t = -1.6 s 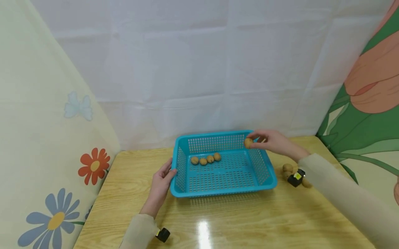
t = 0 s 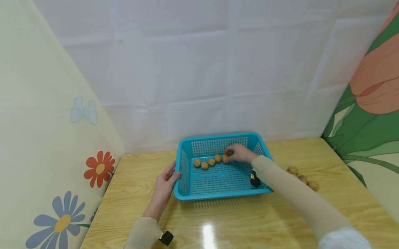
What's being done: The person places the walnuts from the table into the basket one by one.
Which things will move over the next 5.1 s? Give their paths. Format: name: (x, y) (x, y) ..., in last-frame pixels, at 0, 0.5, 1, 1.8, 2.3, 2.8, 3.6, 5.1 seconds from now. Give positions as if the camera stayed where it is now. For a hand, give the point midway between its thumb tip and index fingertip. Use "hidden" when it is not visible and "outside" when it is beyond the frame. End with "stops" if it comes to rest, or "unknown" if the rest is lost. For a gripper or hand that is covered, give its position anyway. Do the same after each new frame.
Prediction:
brown walnut: (314, 186) (314, 186) (314, 186) (314, 186) (314, 186) (312, 185) (310, 182) (235, 156)
right hand: (217, 157) (221, 151) (236, 152) (273, 160) (297, 175) (306, 185) (304, 182) (227, 157)

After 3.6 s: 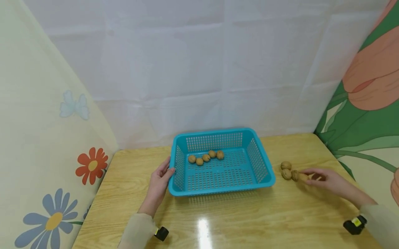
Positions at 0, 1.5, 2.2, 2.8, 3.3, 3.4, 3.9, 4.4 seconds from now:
brown walnut: (303, 177) (231, 152) (199, 167) (196, 171) (195, 176) stops
right hand: (296, 177) (222, 154) (190, 168) (187, 172) (192, 162) (195, 161) (216, 155) (245, 155)

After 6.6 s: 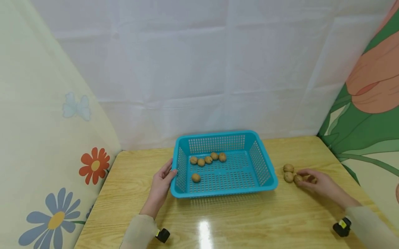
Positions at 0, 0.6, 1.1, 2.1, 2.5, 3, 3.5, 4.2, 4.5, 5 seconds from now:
brown walnut: (298, 180) (293, 171) (278, 162) (225, 149) (213, 158) (207, 170) stops
right hand: (291, 179) (286, 171) (271, 162) (217, 151) (204, 159) (198, 171) (198, 169) (215, 158) (231, 158) (257, 159)

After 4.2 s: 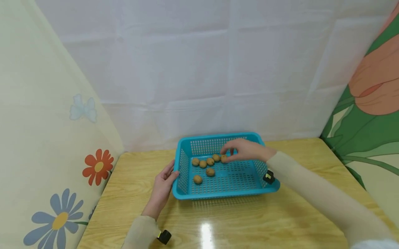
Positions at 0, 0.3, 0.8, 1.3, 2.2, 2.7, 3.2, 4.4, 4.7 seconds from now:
brown walnut: (290, 179) (290, 179) (290, 179) (290, 179) (294, 181) (293, 183) (291, 174) (237, 148) (223, 158)
right hand: (216, 159) (233, 160) (258, 161) (280, 171) (286, 183) (283, 184) (283, 174) (230, 149) (216, 158)

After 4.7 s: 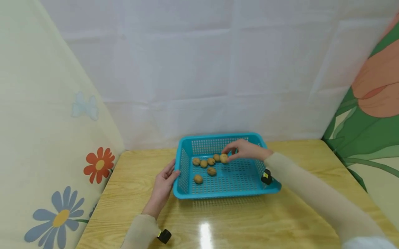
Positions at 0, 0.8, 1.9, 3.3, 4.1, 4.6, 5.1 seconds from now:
brown walnut: (224, 158) (216, 172) stops
brown walnut: (291, 171) (291, 171) (291, 171) (288, 171) (288, 170) (281, 155) (248, 148)
right hand: (217, 159) (209, 169) (264, 159) (280, 172) (283, 170) (275, 155) (242, 149)

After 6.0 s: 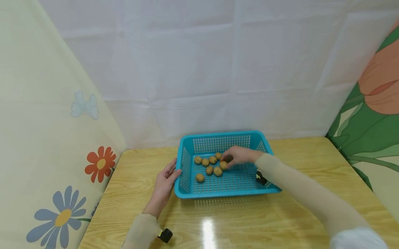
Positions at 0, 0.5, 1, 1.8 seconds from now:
right hand: (216, 165) (216, 164) (228, 153) (281, 155)

